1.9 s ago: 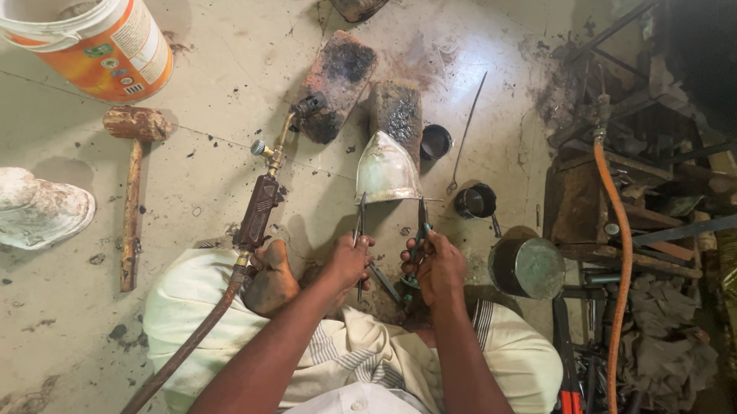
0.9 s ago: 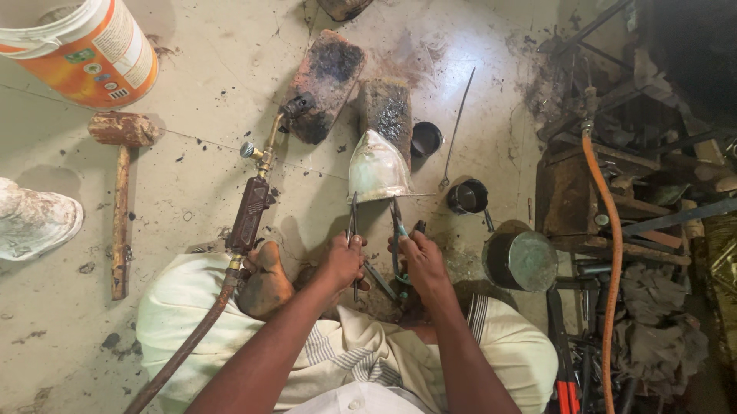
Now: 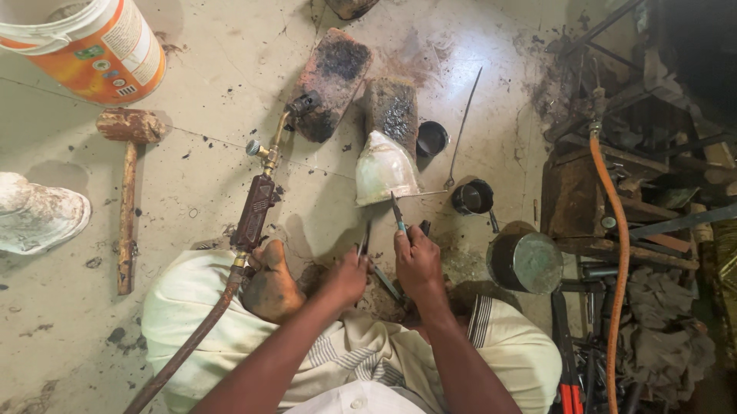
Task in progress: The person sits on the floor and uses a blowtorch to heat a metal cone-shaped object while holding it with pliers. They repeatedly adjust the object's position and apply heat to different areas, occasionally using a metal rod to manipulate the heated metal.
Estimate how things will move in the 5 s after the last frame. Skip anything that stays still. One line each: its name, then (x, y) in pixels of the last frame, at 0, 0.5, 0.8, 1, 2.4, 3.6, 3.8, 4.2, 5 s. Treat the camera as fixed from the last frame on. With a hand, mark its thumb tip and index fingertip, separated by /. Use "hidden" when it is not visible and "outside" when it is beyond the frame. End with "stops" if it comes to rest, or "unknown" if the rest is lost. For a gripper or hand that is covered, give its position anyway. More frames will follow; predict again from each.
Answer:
silver metal cone: (386, 170) (380, 169) (377, 167) (378, 167) (374, 166) (374, 169) (380, 167) (391, 159) (360, 141)
steel tongs: (364, 246) (368, 229) (365, 227) (365, 226) (356, 225) (370, 230) (373, 233) (374, 228) (356, 220)
teal-handled pliers: (400, 222) (382, 223) (379, 222) (380, 220) (392, 212) (390, 231) (395, 239) (411, 249) (400, 248)
left hand: (367, 253)/(368, 261) (373, 249)/(369, 249) (379, 241)/(376, 257) (376, 234)/(376, 257) (364, 228)/(370, 253) (376, 244)/(371, 251) (368, 256)/(359, 255) (369, 244)/(360, 245) (359, 225)/(342, 229)
right hand: (400, 230)/(404, 243) (381, 236)/(388, 243) (376, 233)/(383, 240) (378, 231)/(386, 236) (397, 221)/(398, 237) (395, 244)/(390, 257) (402, 258)/(391, 266) (407, 262)/(417, 259) (396, 267)/(402, 265)

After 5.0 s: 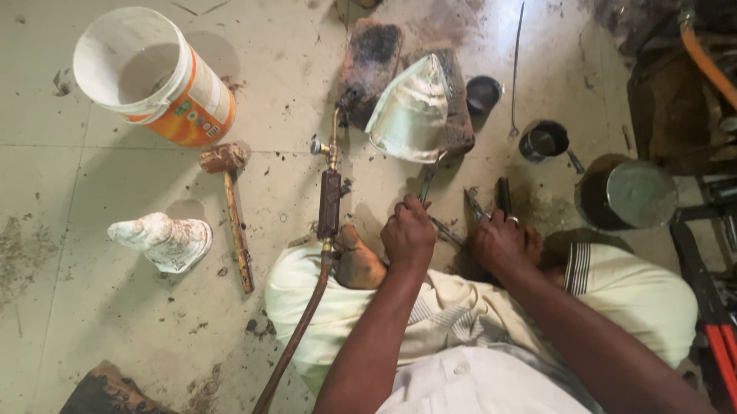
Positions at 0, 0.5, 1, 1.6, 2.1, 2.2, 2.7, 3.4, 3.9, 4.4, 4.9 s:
silver metal cone: (411, 113) (421, 125) (431, 140) (436, 140) (436, 139) (437, 138) (435, 140) (435, 138) stops
steel tongs: (425, 189) (427, 193) (436, 198) (447, 193) (426, 204) (425, 202) (424, 198) (421, 198) (417, 194) (424, 194) (427, 192)
teal-handled pliers: (477, 209) (482, 204) (465, 197) (474, 191) (479, 189) (479, 187) (478, 188) (474, 187) (467, 186) (481, 189) (483, 178)
left hand: (430, 192)/(414, 201) (437, 200)/(428, 212) (446, 205)/(443, 221) (454, 199)/(450, 208) (436, 205)/(446, 218) (436, 201)/(444, 216) (434, 197)/(446, 220) (431, 193)/(449, 217) (429, 185)/(448, 210) (433, 186)/(448, 208) (438, 187)/(451, 210)
right hand: (477, 230)/(483, 226) (479, 208)/(477, 220) (471, 206)/(458, 214) (481, 191)/(476, 202) (489, 187)/(485, 200) (491, 185)/(488, 199) (491, 186)/(486, 200) (481, 186)/(475, 201) (474, 185)/(460, 195) (499, 191)/(491, 206) (493, 166)/(487, 184)

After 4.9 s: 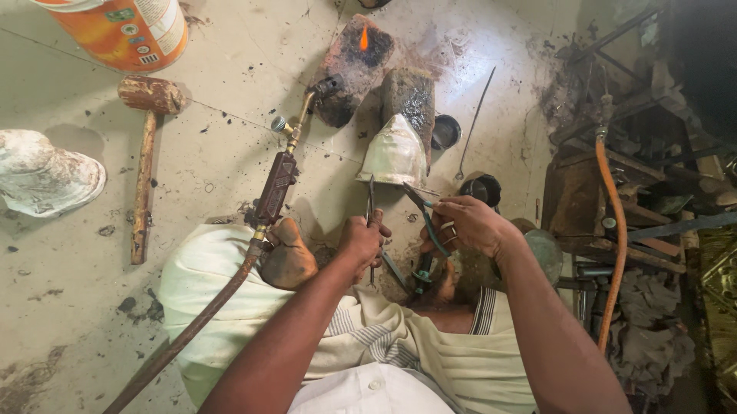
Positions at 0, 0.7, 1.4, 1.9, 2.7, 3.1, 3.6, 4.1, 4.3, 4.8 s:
teal-handled pliers: (426, 210) (418, 210) (427, 208) (408, 213) (408, 212) (404, 213) (419, 216) (423, 206) stops
right hand: (438, 202)/(428, 217) (429, 208)/(426, 224) (440, 199)/(439, 214) (417, 218)/(411, 230) (417, 216)/(411, 229) (414, 229)/(400, 236) (425, 224)/(411, 227) (431, 211)/(419, 219) (433, 207)/(423, 214) (428, 211)/(418, 217)

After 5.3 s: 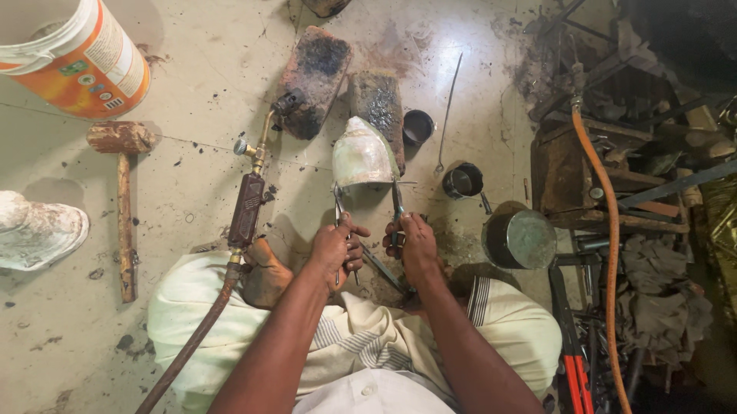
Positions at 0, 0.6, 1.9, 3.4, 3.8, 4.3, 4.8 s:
silver metal cone: (364, 155) (365, 156) (381, 154) (371, 118) (373, 99) (378, 87) (395, 92)
steel tongs: (339, 214) (339, 217) (361, 239) (374, 197) (374, 182) (373, 178) (384, 182)
teal-handled pliers: (398, 210) (386, 217) (412, 215) (388, 211) (388, 237) (392, 235) (388, 230)
left hand: (348, 205)/(368, 230) (349, 210)/(367, 233) (369, 248)/(373, 260) (372, 208)/(363, 221) (377, 196)/(363, 210) (381, 197)/(365, 210) (392, 209)/(377, 197)
right hand: (405, 214)/(396, 224) (393, 229)/(378, 232) (420, 227)/(415, 237) (397, 229)/(387, 239) (386, 241)/(387, 249) (382, 243)/(393, 245) (381, 244)/(390, 238)

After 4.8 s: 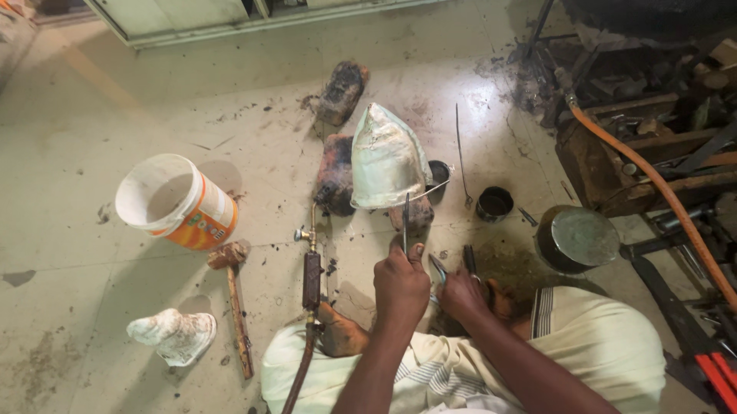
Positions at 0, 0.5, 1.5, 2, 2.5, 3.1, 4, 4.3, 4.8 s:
silver metal cone: (388, 160) (385, 175) (384, 173) (395, 179) (400, 195) (385, 226) (397, 225) (398, 227) (398, 231)
steel tongs: (405, 228) (403, 248) (402, 254) (411, 264) (404, 267) (380, 277) (409, 278) (412, 279) (416, 280)
left hand: (417, 247)/(406, 242) (410, 263)/(382, 240) (407, 271)/(378, 241) (408, 281)/(379, 243) (426, 276)/(425, 261) (399, 280)/(407, 274) (415, 292)/(407, 290) (417, 299)/(410, 297) (419, 298)/(413, 297)
right hand: (438, 285)/(446, 278) (433, 301)/(432, 293) (437, 298)/(435, 294) (437, 296)/(437, 294) (432, 295)/(434, 293) (448, 287)/(449, 283) (447, 274)/(450, 289) (441, 270)/(443, 285) (440, 276)/(440, 288)

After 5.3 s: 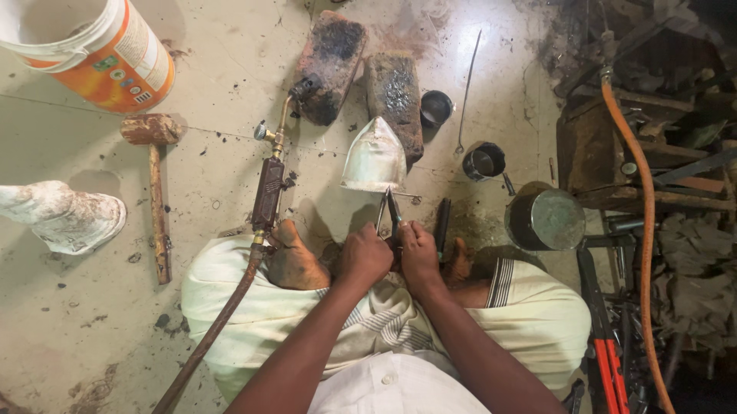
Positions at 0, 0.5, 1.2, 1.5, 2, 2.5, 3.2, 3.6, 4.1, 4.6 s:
silver metal cone: (374, 158) (386, 138) (394, 156) (397, 168) (393, 166) (393, 167) (393, 167) (390, 163) (385, 147) (388, 152)
steel tongs: (381, 216) (368, 205) outside hidden hidden hidden hidden (98, 23) outside outside
teal-handled pliers: (396, 219) (409, 200) (426, 218) (430, 229) (426, 228) (428, 229) (429, 228) (425, 226) (419, 208) (424, 210)
left hand: (381, 239)/(374, 236) (373, 230)/(360, 212) (65, 32)/(49, 9) (103, 57)/(92, 39) (107, 63)/(98, 50) (111, 64)/(103, 54) (112, 60)/(105, 55) (92, 44)/(84, 42) (61, 12)/(60, 37) (46, 34)/(51, 31)
right hand: (404, 221)/(396, 232) (419, 204)/(412, 213) (438, 223)/(431, 237) (443, 235)/(438, 250) (440, 232)/(435, 248) (443, 234)/(437, 250) (446, 234)/(438, 247) (441, 232)/(436, 246) (432, 206)/(426, 222) (438, 213)/(433, 227)

